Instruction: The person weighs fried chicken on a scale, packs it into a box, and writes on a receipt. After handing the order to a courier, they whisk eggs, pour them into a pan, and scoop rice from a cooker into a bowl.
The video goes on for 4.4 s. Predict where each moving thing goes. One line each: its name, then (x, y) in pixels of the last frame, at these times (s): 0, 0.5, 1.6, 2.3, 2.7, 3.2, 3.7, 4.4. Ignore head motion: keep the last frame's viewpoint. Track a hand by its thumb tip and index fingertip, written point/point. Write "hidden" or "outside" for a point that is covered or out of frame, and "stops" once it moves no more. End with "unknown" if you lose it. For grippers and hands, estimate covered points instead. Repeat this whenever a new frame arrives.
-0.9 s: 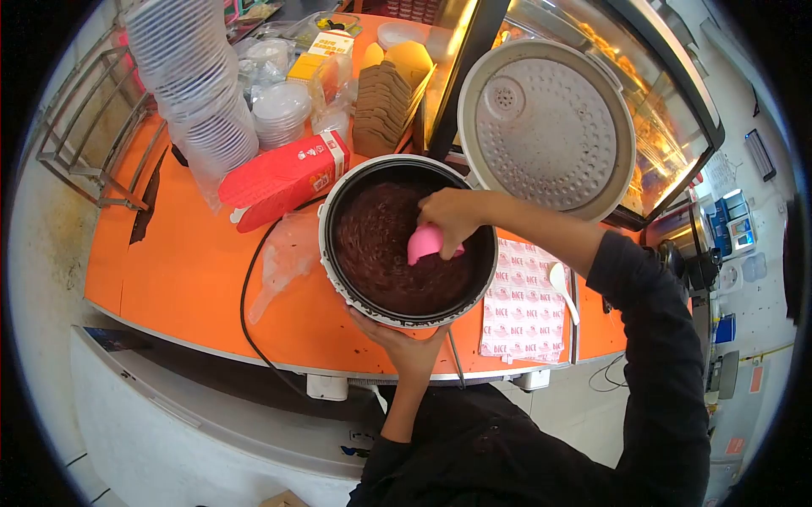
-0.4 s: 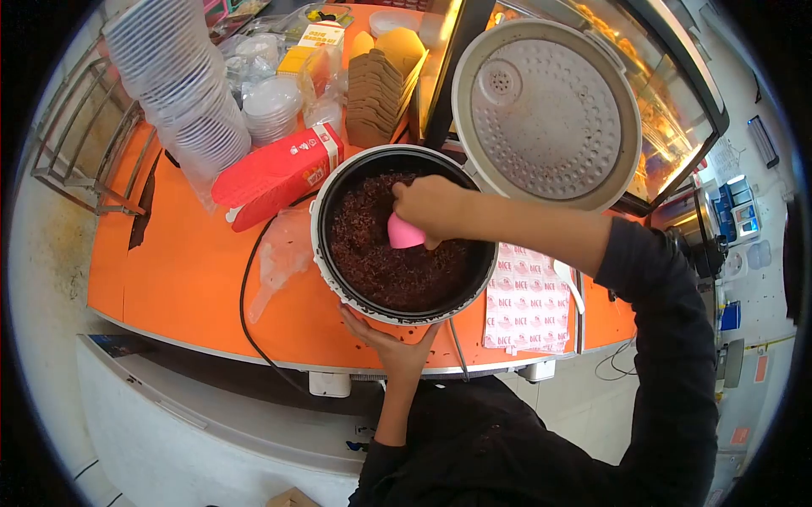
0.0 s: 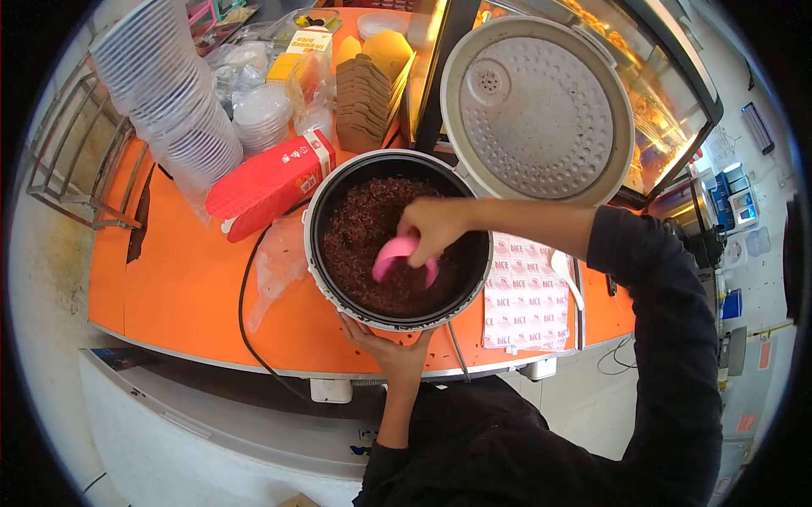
pink plastic bowl: (403, 259) (394, 262) (427, 235) (398, 275) (388, 231) (384, 268) (395, 264) (415, 267)
left hand: (434, 320)/(345, 313) (406, 331)/(332, 303) (419, 331)/(333, 308) (422, 328)/(338, 309) (409, 334)/(331, 308) (408, 333)/(335, 308) (406, 335)/(331, 308) (427, 326)/(334, 309)
right hand: (420, 264)/(420, 248) (403, 271)/(413, 247) (444, 241)/(434, 217) (410, 278)/(404, 268) (401, 245)/(405, 221) (387, 276)/(402, 265) (398, 260)/(408, 252) (413, 275)/(428, 258)

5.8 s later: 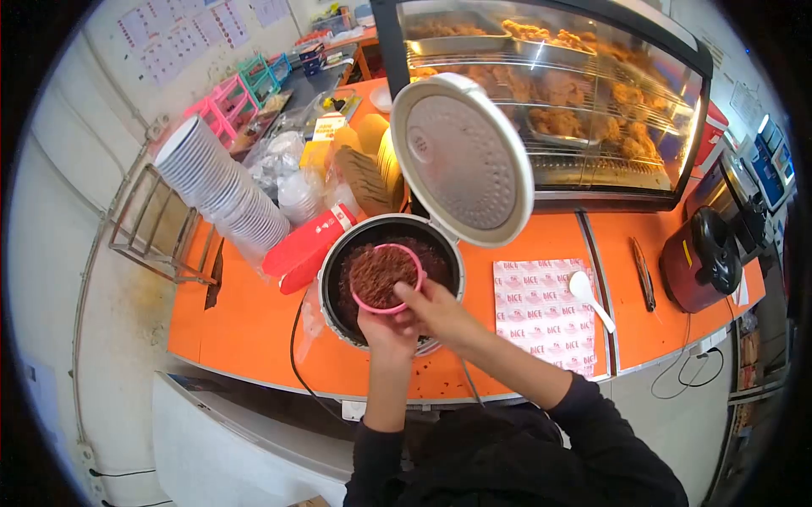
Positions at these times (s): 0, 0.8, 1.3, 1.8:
pink plastic bowl: (384, 279) (377, 281) (372, 294) (384, 298)
white rice paddle: (587, 297) (589, 295) (416, 245) (395, 292)
left hand: (362, 293)/(391, 274) (339, 293)/(366, 262) (332, 293)/(362, 269) (349, 280)/(382, 275)
right hand: (399, 285)/(394, 288) (598, 314)/(602, 310) (457, 271)/(462, 286) (415, 308)/(438, 313)

